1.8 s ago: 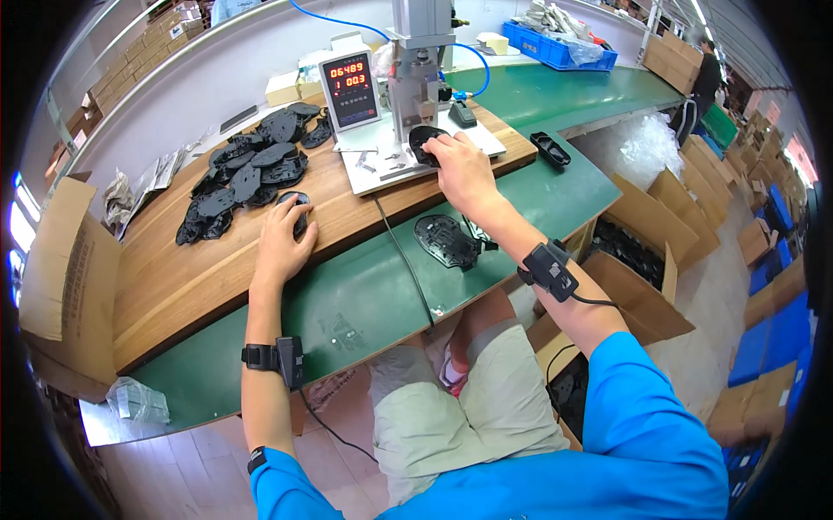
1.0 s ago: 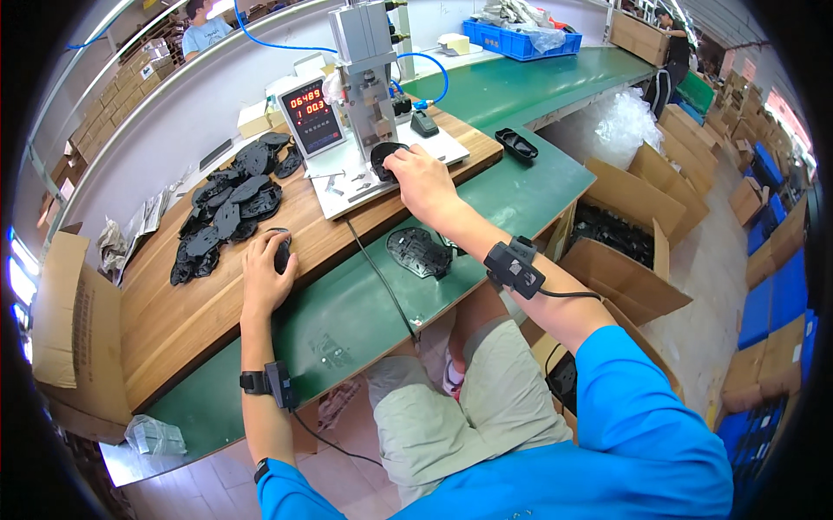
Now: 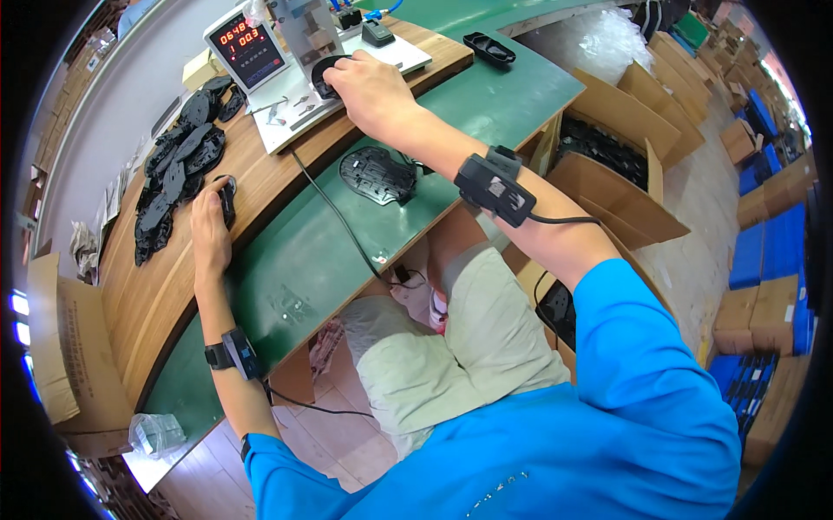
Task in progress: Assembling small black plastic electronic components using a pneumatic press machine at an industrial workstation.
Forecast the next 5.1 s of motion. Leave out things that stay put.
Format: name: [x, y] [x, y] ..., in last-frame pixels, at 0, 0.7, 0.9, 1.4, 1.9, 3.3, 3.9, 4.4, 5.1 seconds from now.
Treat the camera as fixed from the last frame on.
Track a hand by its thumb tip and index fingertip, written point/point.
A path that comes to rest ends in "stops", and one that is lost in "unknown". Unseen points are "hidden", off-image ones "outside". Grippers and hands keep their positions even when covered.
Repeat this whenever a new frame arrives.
black plastic mouse base plate: [329, 77] [333, 79] [334, 79] [335, 78] [336, 78] [441, 113] stops
black plastic mouse base plate: [226, 198] [227, 197] [228, 194] [230, 190] [235, 188] [331, 78] [333, 81] [330, 81] [337, 79]
left hand: [212, 191]/[225, 181] [219, 195]/[227, 185] [241, 202]/[232, 182] [228, 187]/[224, 191] [236, 194]/[220, 189] [331, 101]/[349, 71] [336, 113]/[342, 63] [245, 152]/[221, 123] [227, 156]/[223, 154]
right hand: [342, 89]/[337, 85] [353, 90]/[336, 83] [355, 88]/[339, 83] [357, 90]/[338, 82] [352, 87]/[341, 85] [434, 138]/[440, 123] [373, 121]/[369, 78] [344, 91]/[337, 91] [356, 97]/[341, 83]

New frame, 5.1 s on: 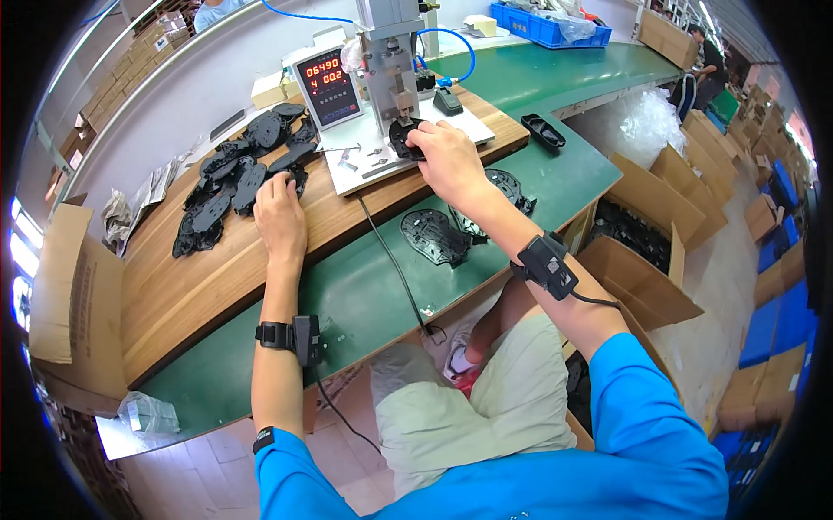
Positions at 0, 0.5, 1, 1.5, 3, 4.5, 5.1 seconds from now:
black plastic mouse base plate: [407, 138] [405, 138] [425, 145] [456, 207] stops
black plastic mouse base plate: [294, 181] [307, 179] [398, 155] [416, 135] [405, 138] stops
black plastic mouse base plate: hidden hidden [290, 191] [290, 191] [307, 196] [306, 201] [308, 184]
left hand: [294, 184]/[290, 180] [305, 186]/[309, 162] [381, 194]/[398, 167] [408, 163]/[421, 140] [314, 205]/[310, 194] [321, 207]/[301, 190] [315, 207]/[311, 179]
right hand: [424, 159]/[414, 144] [423, 158]/[413, 144] [437, 165]/[433, 150] [459, 230]/[451, 204] [434, 155]/[422, 140] [429, 159]/[418, 150] [425, 157]/[414, 150]

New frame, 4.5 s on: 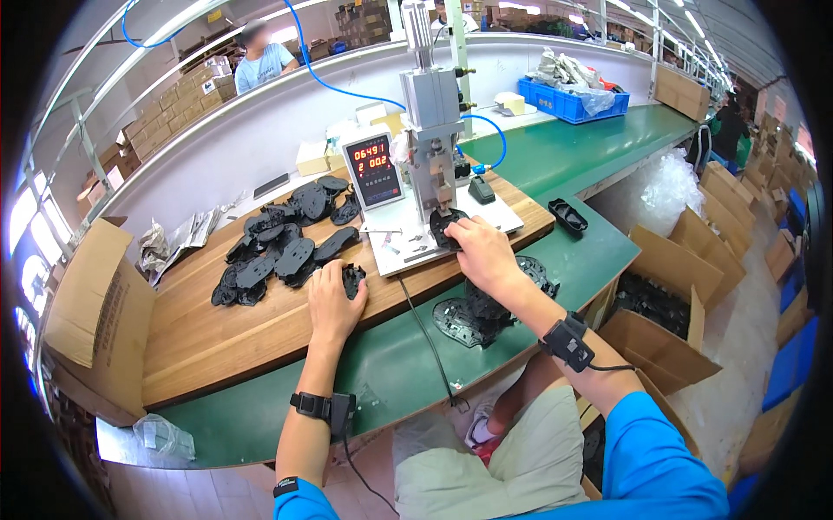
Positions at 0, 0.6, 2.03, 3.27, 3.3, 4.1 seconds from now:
black plastic mouse base plate: [448, 227] [446, 229] [491, 262] [525, 274] stops
black plastic mouse base plate: [351, 278] [356, 265] [371, 256] [450, 225] stops
left hand: [362, 283]/[344, 265] [357, 283]/[356, 258] [362, 273]/[372, 251] [440, 250]/[457, 225] [439, 251]/[457, 224] [339, 267]/[331, 256]
right hand: [463, 246]/[454, 238] [459, 244]/[450, 237] [502, 272]/[494, 254] [500, 278]/[496, 254] [494, 273]/[491, 246] [467, 243]/[456, 230]

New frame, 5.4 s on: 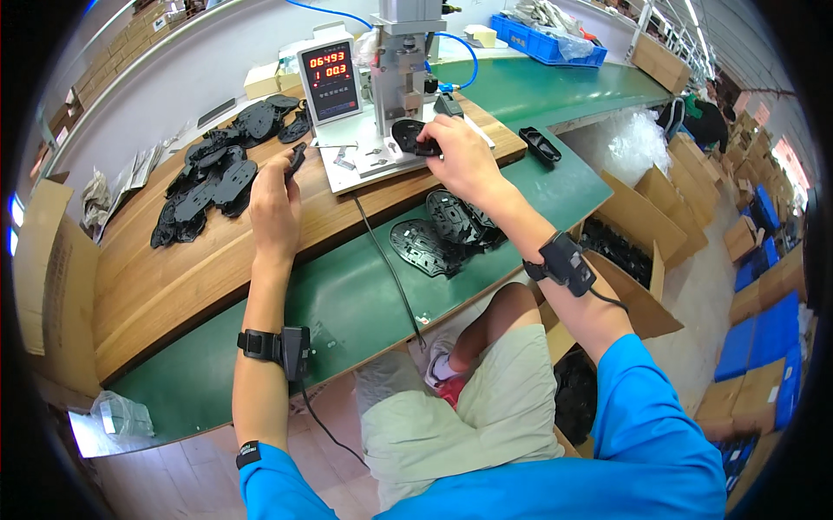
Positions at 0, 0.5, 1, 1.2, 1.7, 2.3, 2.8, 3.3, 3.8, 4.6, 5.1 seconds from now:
black plastic mouse base plate: [414, 136] [450, 208] stops
black plastic mouse base plate: [294, 161] [426, 138] [418, 136] [414, 139] [415, 142] [416, 141] [416, 142] [417, 141] [396, 230] [406, 245] [406, 245]
black plastic mouse base plate: hidden [255, 205] [255, 205] [255, 205] [255, 205] [255, 205] [255, 205] [255, 205] [255, 205] [375, 165] [415, 138]
black plastic mouse base plate: hidden hidden hidden hidden hidden [236, 183] [237, 193] [218, 197] [240, 194] [235, 196] [256, 194]
left hand: [289, 180]/[287, 158] [428, 174]/[447, 152] [415, 163]/[434, 141] [410, 163]/[427, 136] [299, 181]/[294, 142] [240, 211]/[231, 205] [248, 213]/[217, 196] [224, 210]/[192, 187] [219, 205]/[224, 200] [227, 209]/[221, 187] [254, 210]/[246, 195]
right hand: [435, 153]/[427, 140] [461, 239]/[460, 208] [464, 201]/[464, 170] [444, 174]/[439, 131] [436, 166]/[429, 146] [441, 162]/[431, 143] [442, 164]/[432, 144] [440, 162]/[431, 143] [419, 260]/[405, 220] [390, 183]/[388, 164] [431, 156]/[418, 139]

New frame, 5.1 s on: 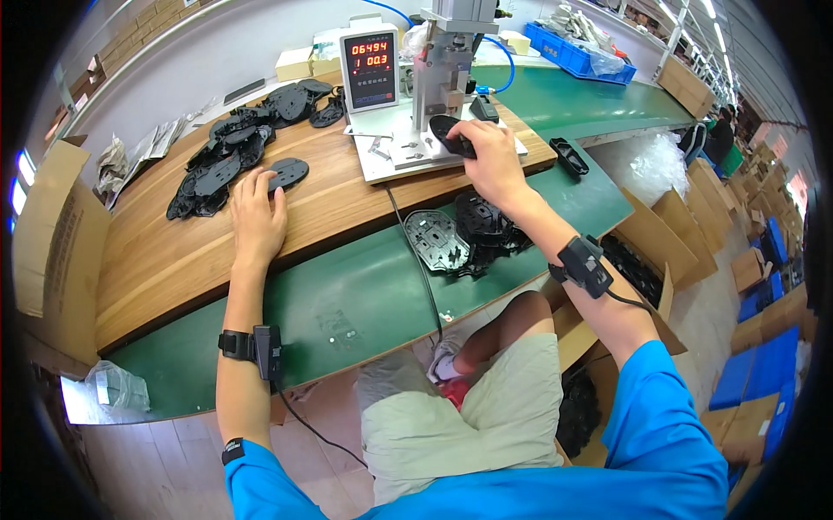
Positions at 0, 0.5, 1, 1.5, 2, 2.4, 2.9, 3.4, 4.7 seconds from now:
black plastic mouse base plate: [453, 135] [449, 138] [449, 138] [450, 137] [449, 139] [449, 138] [468, 148] [522, 335] [497, 99]
black plastic mouse base plate: [282, 174] [279, 177] [272, 171] [282, 187] [295, 189] [283, 178] [280, 183] [277, 193] [277, 193]
left hand: [279, 190]/[272, 174] [278, 197]/[266, 178] [263, 187]/[253, 179] [268, 185]/[268, 183] [301, 203]/[292, 181] [283, 178]/[280, 180] [280, 181]/[276, 180] [361, 213]/[365, 195] [345, 208]/[350, 191]
right hand: [464, 154]/[453, 137] [463, 159]/[448, 142] [465, 157]/[450, 141] [464, 156]/[449, 146] [463, 159]/[449, 141] [465, 155]/[449, 145] [482, 163]/[468, 148] [521, 378]/[524, 350] [505, 78]/[502, 74]

